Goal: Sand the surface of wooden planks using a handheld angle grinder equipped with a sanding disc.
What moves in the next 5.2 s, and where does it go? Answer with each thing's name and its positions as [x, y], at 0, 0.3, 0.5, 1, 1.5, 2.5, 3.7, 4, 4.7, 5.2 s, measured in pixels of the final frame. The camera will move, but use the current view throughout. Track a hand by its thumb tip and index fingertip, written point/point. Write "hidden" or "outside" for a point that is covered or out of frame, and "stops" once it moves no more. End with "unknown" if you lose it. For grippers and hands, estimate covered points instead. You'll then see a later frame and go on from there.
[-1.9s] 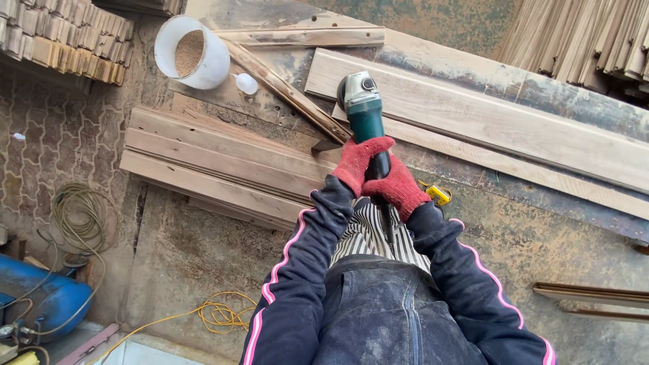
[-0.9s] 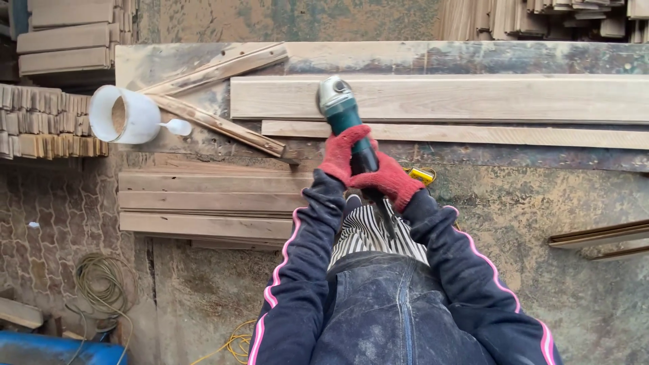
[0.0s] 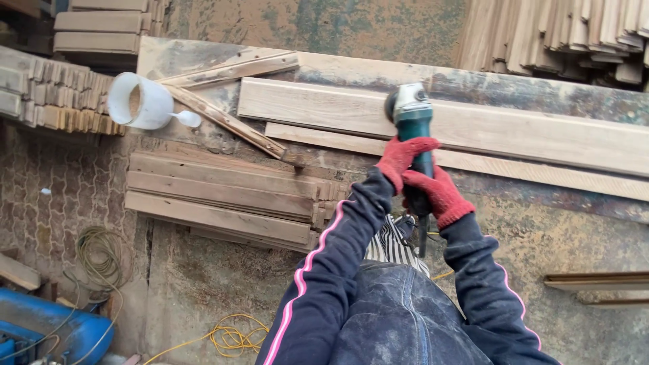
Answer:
teal angle grinder with sanding disc: [414, 132] [329, 121] [293, 114] [276, 107] [451, 146] [262, 105] [347, 121] [348, 126] [403, 138] [293, 122]
left hand: [434, 145]/[421, 137] [348, 128]/[339, 126] [313, 118]/[306, 118] [294, 113]/[290, 117] [476, 165]/[460, 153] [285, 107]/[281, 108] [372, 132]/[364, 125] [373, 139]/[365, 132] [424, 151]/[415, 142] [315, 125]/[308, 124]
right hand: [399, 177]/[408, 175] [327, 165]/[340, 161] [295, 157]/[310, 152] [270, 148]/[288, 142] [420, 186]/[428, 185] [262, 147]/[277, 142] [326, 170]/[336, 162] [324, 174]/[335, 167] [371, 186]/[381, 181] [285, 167]/[299, 163]

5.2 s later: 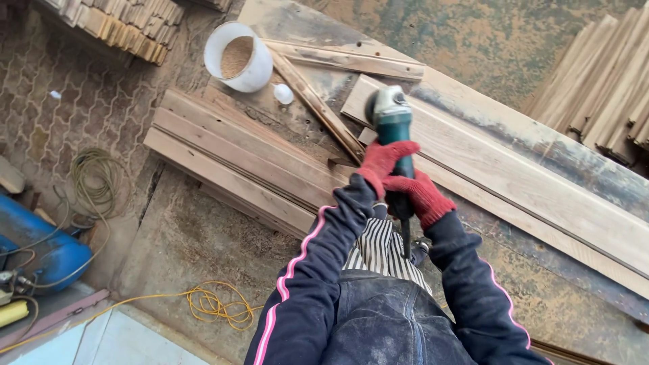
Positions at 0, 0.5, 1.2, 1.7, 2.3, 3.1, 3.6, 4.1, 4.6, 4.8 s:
teal angle grinder with sanding disc: [393, 136] [427, 156] [373, 117] [384, 117] [493, 182] [434, 147] [384, 123] [527, 223] [506, 209] [461, 186]
left hand: [410, 145]/[396, 139] [443, 167]/[430, 158] [392, 122]/[376, 120] [399, 142]/[397, 119] [505, 201]/[491, 186] [449, 160]/[434, 151] [396, 132]/[384, 129] [536, 248]/[523, 227] [519, 235]/[504, 217] [479, 205]/[461, 191]
right hand: [380, 184]/[389, 182] [400, 205]/[409, 197] [371, 164]/[382, 161] [381, 162]/[391, 161] [462, 223]/[468, 220] [415, 194]/[423, 194] [374, 168]/[381, 164] [488, 254]/[491, 253] [478, 241]/[478, 239] [441, 225]/[444, 222]

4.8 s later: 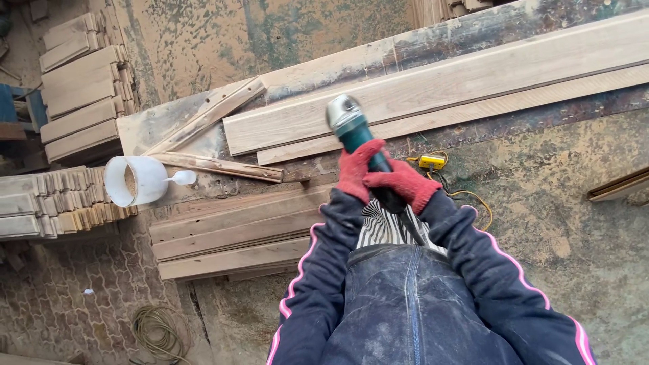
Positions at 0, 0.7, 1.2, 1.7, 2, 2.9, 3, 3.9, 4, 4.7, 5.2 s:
teal angle grinder with sanding disc: [357, 137] [410, 123] [373, 119] [360, 125] [388, 120] [378, 125] [375, 126] [371, 123] [380, 122] [384, 125] [312, 134]
left hand: [381, 140]/[367, 138] [434, 135]/[418, 127] [397, 122]/[380, 120] [386, 130]/[370, 128] [415, 125]/[396, 123] [403, 130]/[386, 128] [400, 131]/[383, 129] [395, 129]/[380, 126] [401, 128]/[385, 124] [410, 133]/[395, 127] [332, 131]/[321, 133]
right hand: [362, 179]/[369, 173] [397, 168]/[407, 166] [380, 164]/[390, 160] [368, 162]/[377, 160] [392, 162]/[402, 160] [384, 169]/[394, 166] [382, 170]/[393, 168] [376, 168]/[387, 164] [378, 170]/[390, 167] [369, 171]/[383, 171] [322, 173]/[335, 169]

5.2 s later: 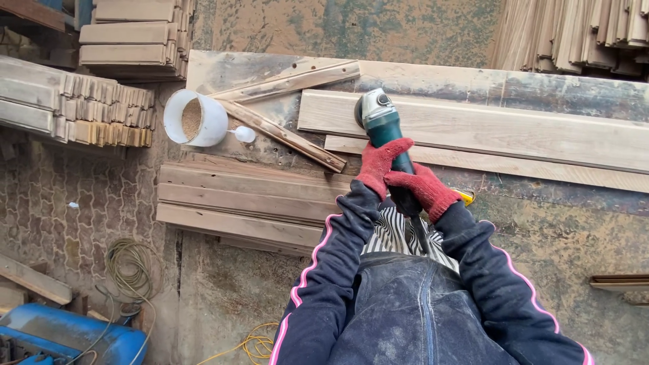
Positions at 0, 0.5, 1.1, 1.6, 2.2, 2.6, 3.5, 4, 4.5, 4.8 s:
teal angle grinder with sanding disc: [385, 135] [430, 139] [402, 138] [573, 165] [531, 158] [572, 171] outside outside outside outside
long wide pale wooden plank: [494, 130] [494, 130] [494, 130] [494, 130] [494, 130] [494, 130] [499, 108] [503, 125] [496, 127] [519, 129]
left hand: [406, 139]/[389, 136] [450, 150]/[432, 142] [426, 147]/[408, 143] [591, 190]/[570, 172] [562, 180]/[534, 167] [595, 193]/[566, 175] [526, 101]/[517, 80] [550, 123]/[531, 106] [319, 139]/[305, 133] [300, 127]/[294, 128]
right hand: [387, 177]/[397, 177] [420, 186]/[427, 185] [395, 181]/[403, 178] [539, 204]/[539, 206] [513, 202]/[514, 204] [541, 213]/[540, 215] outside outside outside [645, 283]/[628, 234]

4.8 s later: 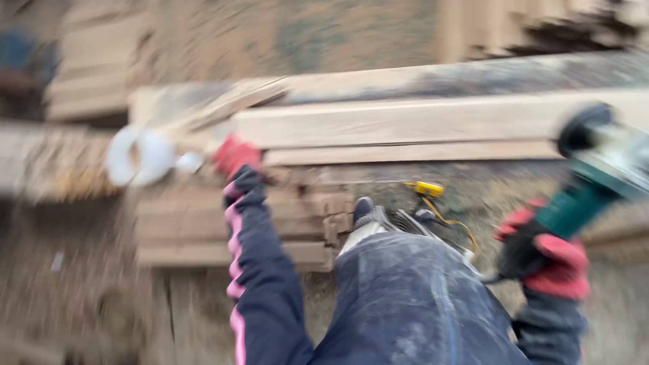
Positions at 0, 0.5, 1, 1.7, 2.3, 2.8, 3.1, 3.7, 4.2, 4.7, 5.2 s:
teal angle grinder with sanding disc: [576, 201] [608, 246] [448, 160] [421, 152] [415, 149] [414, 152] [409, 144] [428, 151] [444, 155] [457, 155] [449, 153]
left hand: [246, 146]/[242, 148] [261, 129]/[241, 130] [468, 173]/[465, 162] [440, 165]/[434, 159] [436, 157]/[423, 152] [439, 159]/[424, 154] [430, 150]/[416, 146] [450, 159]/[433, 154] [467, 163]/[449, 155] [480, 164]/[462, 155] [472, 159]/[453, 154]
right hand: [546, 246]/[532, 203] [561, 274]/[563, 237] [438, 208]/[432, 184] [405, 193]/[414, 177] [395, 193]/[404, 177] [399, 194]/[406, 178] [396, 189]/[404, 175] [414, 194]/[421, 177] [429, 198]/[434, 181] [444, 199]/[448, 182] [438, 197]/[442, 182]

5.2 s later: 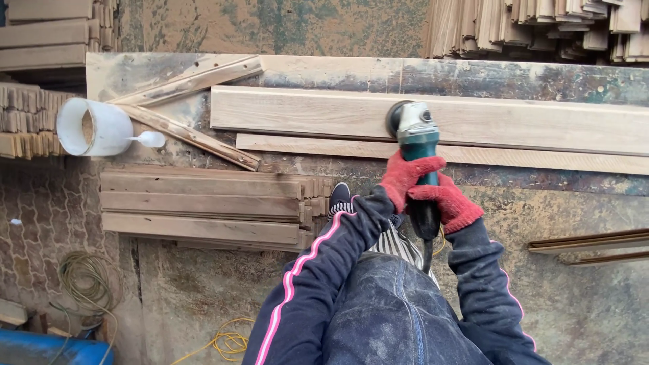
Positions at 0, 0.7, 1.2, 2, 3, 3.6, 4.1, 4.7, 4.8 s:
teal angle grinder with sanding disc: [419, 152] [451, 149] [402, 141] [261, 121] [242, 121] [303, 123] [288, 127] [223, 119] [232, 118]
left hand: [441, 161]/[425, 152] [476, 162]/[456, 148] [426, 149]/[411, 139] [284, 122]/[278, 122] [267, 121]/[264, 119] [328, 127]/[323, 122] [316, 128]/[310, 123] [240, 116]/[243, 118] [257, 116]/[255, 116]
right hand: [403, 198]/[409, 182] [436, 193]/[442, 178] [388, 186]/[395, 169] [255, 163]/[263, 149] [231, 168]/[237, 153] [288, 167]/[294, 151] [274, 173]/[280, 157] [226, 161]/[234, 149] [223, 163]/[234, 149]

